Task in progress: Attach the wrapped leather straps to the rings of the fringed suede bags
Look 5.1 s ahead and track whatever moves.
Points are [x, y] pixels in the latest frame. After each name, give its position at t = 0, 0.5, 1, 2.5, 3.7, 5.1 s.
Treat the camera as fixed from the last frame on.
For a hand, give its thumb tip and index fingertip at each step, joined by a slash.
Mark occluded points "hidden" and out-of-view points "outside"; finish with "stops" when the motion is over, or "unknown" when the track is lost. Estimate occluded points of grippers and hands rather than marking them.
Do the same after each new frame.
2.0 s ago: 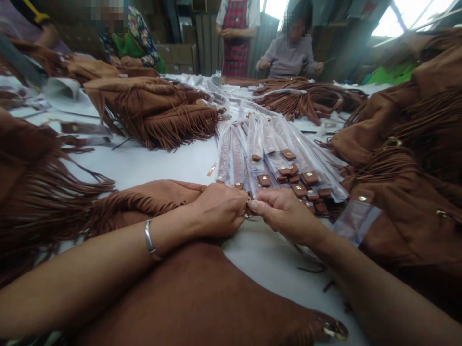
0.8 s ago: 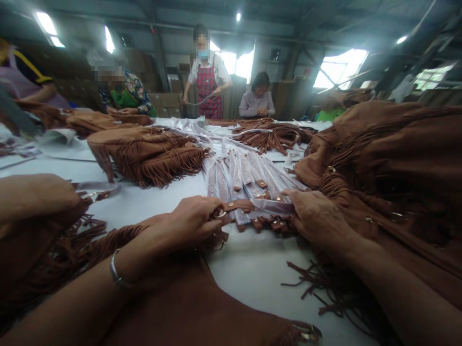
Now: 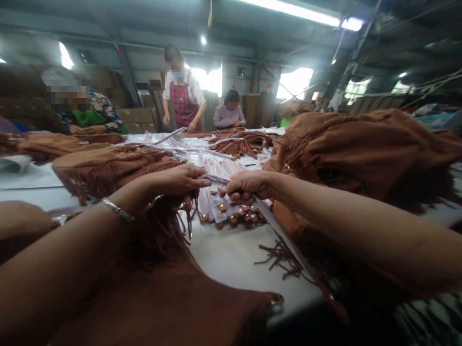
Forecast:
brown fringed suede bag: [148, 288] [153, 312] [153, 302] [157, 261] [169, 264] [167, 289]
plastic-wrapped leather strap: [263, 210] [256, 227] hidden [216, 204] [223, 211] [225, 213]
left hand: [214, 184]/[210, 189] [220, 210]/[214, 210] [272, 312]/[271, 298] [222, 238]/[217, 213] [224, 273]/[229, 262] [228, 269]/[216, 266]
right hand: [221, 191]/[224, 198] [295, 262]/[276, 264] unknown

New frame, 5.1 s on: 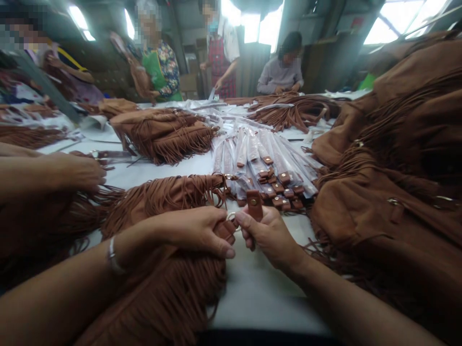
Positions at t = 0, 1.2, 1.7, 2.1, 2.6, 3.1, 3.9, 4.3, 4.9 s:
brown fringed suede bag: [162, 255] [145, 229] [148, 215] [145, 209] [143, 209] [147, 212] stops
plastic-wrapped leather strap: [244, 190] [242, 190] [239, 184] [242, 187] [252, 193] [260, 198] [261, 201] [257, 202] [252, 200]
left hand: [233, 258]/[221, 247] [208, 242]/[217, 237] [213, 232]/[219, 227] [229, 224]/[218, 221] [229, 221]/[218, 221] [231, 221]/[217, 222] [235, 239]/[222, 236] [232, 240]/[219, 235] [227, 249]/[218, 241]
right hand: [235, 211]/[239, 223] [232, 224]/[237, 233] [228, 212]/[235, 224] [240, 202]/[240, 213] [244, 221]/[254, 236] [244, 224]/[255, 235] [247, 244]/[261, 253] [238, 243]/[251, 252] [236, 247]/[249, 256]

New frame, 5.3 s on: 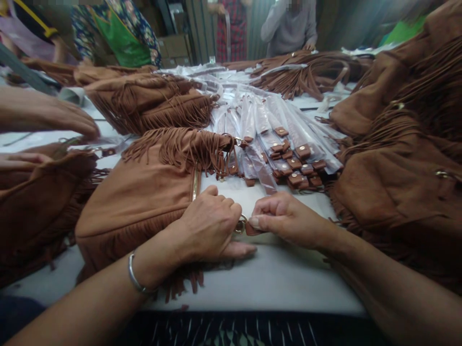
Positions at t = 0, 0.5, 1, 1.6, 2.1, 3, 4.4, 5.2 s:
brown fringed suede bag: [144, 200] [141, 200] [146, 198] [147, 198] [152, 197] [151, 194] [154, 202] [163, 110]
plastic-wrapped leather strap: [264, 176] [264, 174] [271, 180] [265, 173] [263, 175] [261, 174] [280, 173] hidden
left hand: [250, 238]/[231, 223] [249, 232]/[233, 228] [243, 241]/[233, 235] [238, 219]/[228, 218] [238, 206]/[228, 209] [240, 217]/[232, 215] [241, 243]/[243, 234] outside
right hand: [251, 223]/[256, 232] [250, 226]/[259, 235] [256, 240]/[259, 243] [248, 222]/[260, 229] [247, 209]/[256, 220] [248, 217]/[259, 223] [263, 236]/[262, 235] [336, 141]/[316, 146]

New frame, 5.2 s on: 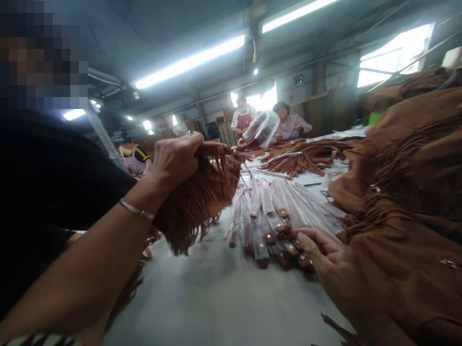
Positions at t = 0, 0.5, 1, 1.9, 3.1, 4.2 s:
brown fringed suede bag: [195, 197] [209, 194] [222, 191] stops
brown fringed suede bag: [415, 269] [415, 269] outside outside [217, 280] [215, 322]
right hand: [298, 234]/[294, 235] [276, 260]/[278, 259] unknown

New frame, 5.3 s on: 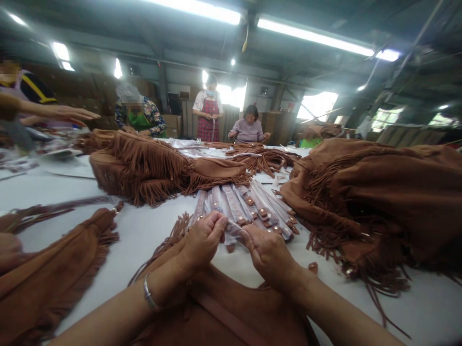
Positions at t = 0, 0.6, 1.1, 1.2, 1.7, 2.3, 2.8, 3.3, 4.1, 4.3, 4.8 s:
brown fringed suede bag: [220, 312] [220, 312] [220, 312] [220, 312] [220, 312] [225, 310] [251, 329] [218, 298] [210, 288] [212, 287] [215, 296]
plastic-wrapped leather strap: [263, 245] [269, 248] [273, 253] [284, 259] [295, 270] [299, 273] [306, 273] [288, 263] [278, 256] [279, 258] [285, 260]
left hand: [228, 217]/[223, 232] [229, 218]/[228, 235] [230, 219]/[228, 235] [230, 218]/[227, 237] [204, 201]/[199, 210] [212, 217]/[207, 227] [231, 239]/[223, 240] [227, 243]/[219, 240] [221, 239]/[224, 222] [221, 240]/[221, 222] [226, 248]/[225, 235]
right hand: [244, 233]/[242, 243] [252, 234]/[260, 246] [253, 231]/[250, 215] [239, 234]/[233, 220] [219, 247]/[221, 245] [225, 235]/[228, 237] [239, 225]/[232, 227] [231, 227]/[225, 225] [234, 225]/[234, 224] [227, 233]/[228, 235] [227, 233]/[231, 240]

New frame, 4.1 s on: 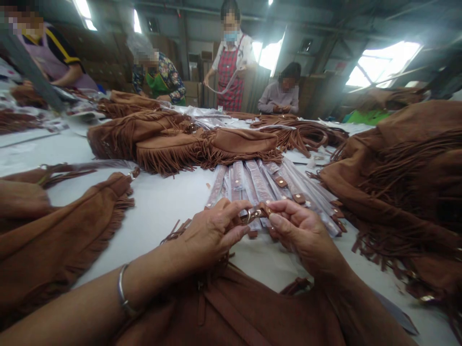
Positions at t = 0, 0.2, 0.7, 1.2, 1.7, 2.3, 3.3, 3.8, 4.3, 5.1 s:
brown fringed suede bag: [235, 312] [238, 311] [241, 321] [244, 333] [245, 340] outside outside outside outside outside
plastic-wrapped leather strap: [346, 279] [350, 284] [355, 283] [371, 293] [370, 293] [373, 288] [309, 264] [311, 255] [321, 256] [307, 273]
left hand: [246, 229]/[252, 208] [246, 229]/[248, 206] [252, 241]/[251, 223] [253, 241]/[253, 225] [253, 249]/[246, 241] [257, 264]/[248, 254] [260, 289]/[263, 268] [260, 277]/[257, 252] [258, 265]/[254, 241] [264, 299]/[254, 275]
right hand: [270, 216]/[267, 213] [258, 225]/[258, 225] [256, 223]/[261, 233] [273, 215]/[265, 239] [265, 220]/[268, 236] [267, 225]/[275, 242] [279, 258]/[293, 271] [275, 249]/[285, 262] [273, 247]/[283, 265] [281, 274]/[280, 285]

